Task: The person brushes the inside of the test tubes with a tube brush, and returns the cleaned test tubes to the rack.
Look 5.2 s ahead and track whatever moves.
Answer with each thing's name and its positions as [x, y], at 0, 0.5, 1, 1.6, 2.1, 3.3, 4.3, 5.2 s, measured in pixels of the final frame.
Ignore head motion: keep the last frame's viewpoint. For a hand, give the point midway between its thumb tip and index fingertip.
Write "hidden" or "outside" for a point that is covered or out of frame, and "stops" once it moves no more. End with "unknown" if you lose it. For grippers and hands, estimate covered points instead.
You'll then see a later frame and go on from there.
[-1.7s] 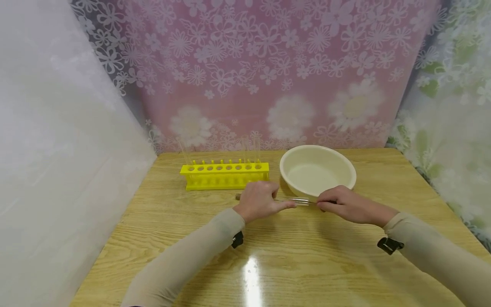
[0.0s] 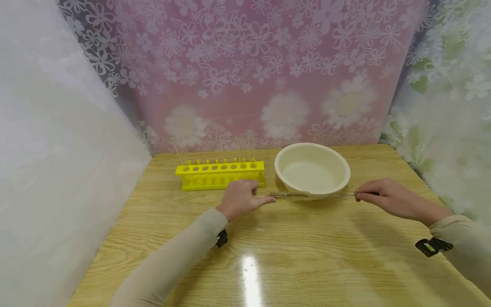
clear glass test tube: [254, 195] [258, 194] [263, 197] [262, 198] [248, 195] [262, 195] [260, 196] [266, 197]
wire tube brush with brown bristles: [327, 195] [305, 196] [279, 196] [281, 198] [311, 193] [278, 195] [277, 194] [283, 197]
left hand: [268, 200] [272, 200] [278, 199] [277, 201] [261, 200] [277, 199] [276, 198] [279, 200]
right hand: [359, 196] [338, 197] [306, 198] [311, 199] [340, 194] [306, 195] [310, 196] [313, 202]

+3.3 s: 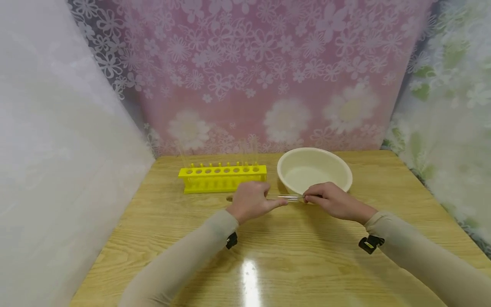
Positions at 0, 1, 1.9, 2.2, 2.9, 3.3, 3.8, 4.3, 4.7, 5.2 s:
clear glass test tube: [265, 198] [262, 198] [268, 200] [271, 199] [258, 196] [258, 196] [259, 196] [259, 196] [254, 197] [253, 197]
wire tube brush with brown bristles: [280, 198] [279, 198] [285, 201] [292, 200] [310, 197] [312, 196] [310, 196] [308, 197] [300, 194] [298, 196]
left hand: [280, 202] [278, 201] [282, 204] [282, 204] [272, 201] [272, 201] [273, 202] [273, 202] [269, 201] [268, 203]
right hand: [308, 199] [312, 200] [315, 206] [324, 205] [345, 203] [344, 199] [343, 199] [340, 200] [331, 198] [327, 200]

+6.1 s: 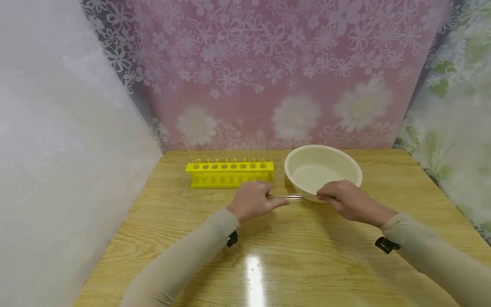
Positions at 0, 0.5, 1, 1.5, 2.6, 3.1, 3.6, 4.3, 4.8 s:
clear glass test tube: [267, 197] [246, 188] [260, 180] [273, 176] [284, 173] [288, 171] [289, 171] [283, 170] [271, 166]
wire tube brush with brown bristles: [291, 197] [338, 184] [369, 181] [377, 176] [377, 179] [378, 178] [379, 180] [378, 181] [373, 181]
left hand: [278, 201] [260, 192] [275, 187] [288, 184] [295, 178] [298, 176] [299, 176] [297, 174] [281, 169]
right hand: [326, 197] [375, 186] [412, 184] [418, 182] [419, 181] [421, 182] [420, 182] [419, 184] [413, 183]

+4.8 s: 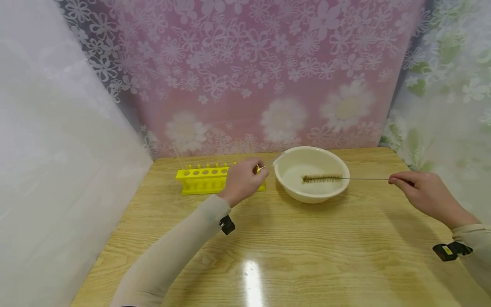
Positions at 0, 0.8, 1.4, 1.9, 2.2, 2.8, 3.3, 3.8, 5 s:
clear glass test tube: [259, 169] [208, 150] [187, 144] [187, 147] [190, 158] [192, 163] stops
wire tube brush with brown bristles: [358, 179] [353, 179] [353, 179] [351, 178] [349, 177] [346, 178] [346, 176] [346, 175] [335, 177]
left hand: [270, 171] [221, 151] [200, 145] [198, 152] [199, 159] [201, 170] [207, 173] [227, 177] [243, 170]
right hand: [395, 180] [390, 178] [389, 178] [386, 176] [383, 177] [379, 176] [379, 175] [377, 174] [360, 175]

